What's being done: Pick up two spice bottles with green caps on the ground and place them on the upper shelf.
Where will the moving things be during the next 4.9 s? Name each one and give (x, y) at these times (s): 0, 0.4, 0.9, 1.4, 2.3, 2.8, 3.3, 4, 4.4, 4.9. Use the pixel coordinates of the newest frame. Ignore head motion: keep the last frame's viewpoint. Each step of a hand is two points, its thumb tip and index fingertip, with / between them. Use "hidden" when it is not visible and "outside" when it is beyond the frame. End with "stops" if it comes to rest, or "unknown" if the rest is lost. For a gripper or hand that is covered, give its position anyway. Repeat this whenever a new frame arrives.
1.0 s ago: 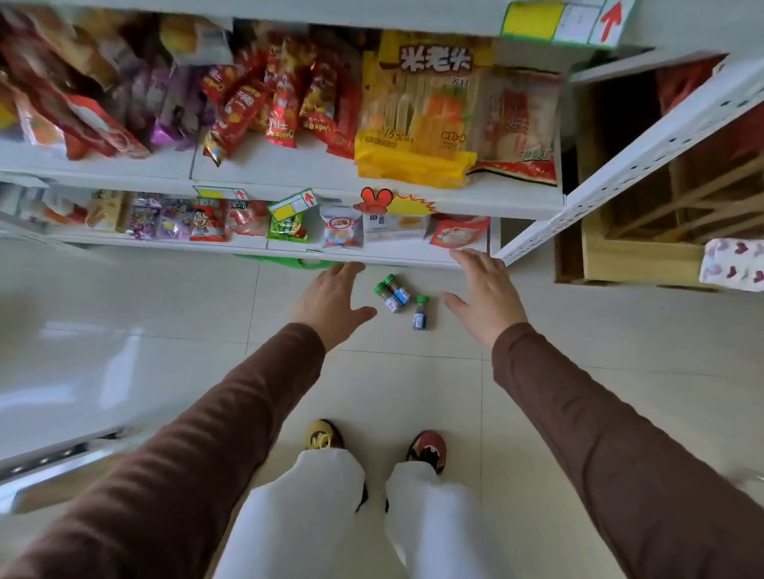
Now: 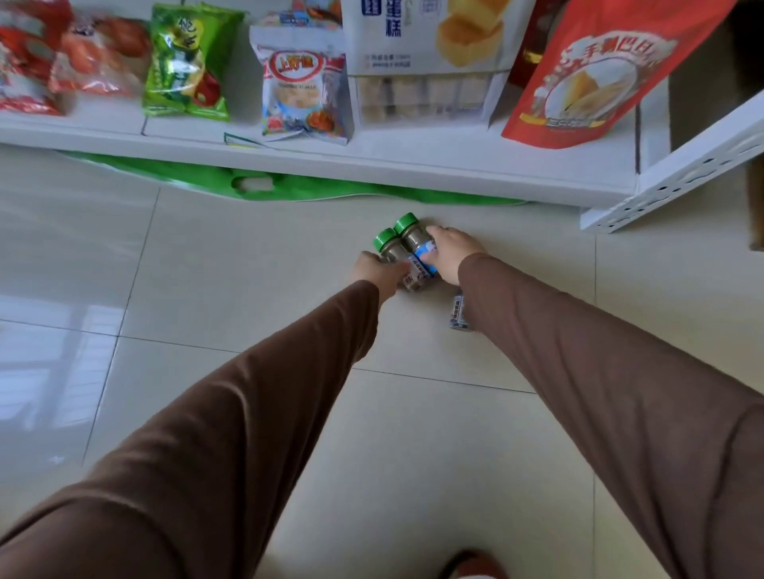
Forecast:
green-capped spice bottle: (419, 244) (412, 243) outside hidden hidden hidden hidden hidden hidden hidden

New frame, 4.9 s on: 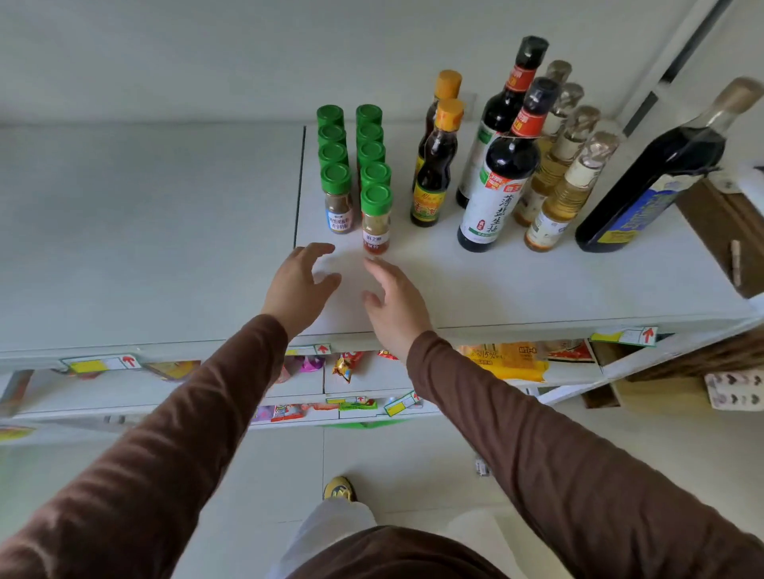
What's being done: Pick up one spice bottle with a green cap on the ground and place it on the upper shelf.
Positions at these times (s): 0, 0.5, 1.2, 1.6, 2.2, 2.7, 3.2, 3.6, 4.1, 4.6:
green-capped spice bottle: (481, 466) (481, 466) (481, 466) (481, 466) (488, 460) (499, 475) (468, 392) (364, 270) (339, 224) (341, 223)
left hand: (335, 277)/(333, 252) (487, 404)/(469, 371) (513, 499)/(498, 475) (495, 479)/(483, 466) (497, 470)/(483, 464) (513, 475)/(500, 470) (486, 395)/(465, 384) (377, 275)/(362, 253) (349, 235)/(339, 213) (347, 259)/(338, 235)
right hand: (370, 295)/(368, 262) (542, 393)/(522, 357) (555, 476)/(542, 449) (527, 471)/(518, 452) (505, 469)/(501, 453) (522, 483)/(513, 454) (509, 414)/(488, 370) (431, 311)/(420, 270) (396, 281)/(390, 258) (388, 284)/(387, 263)

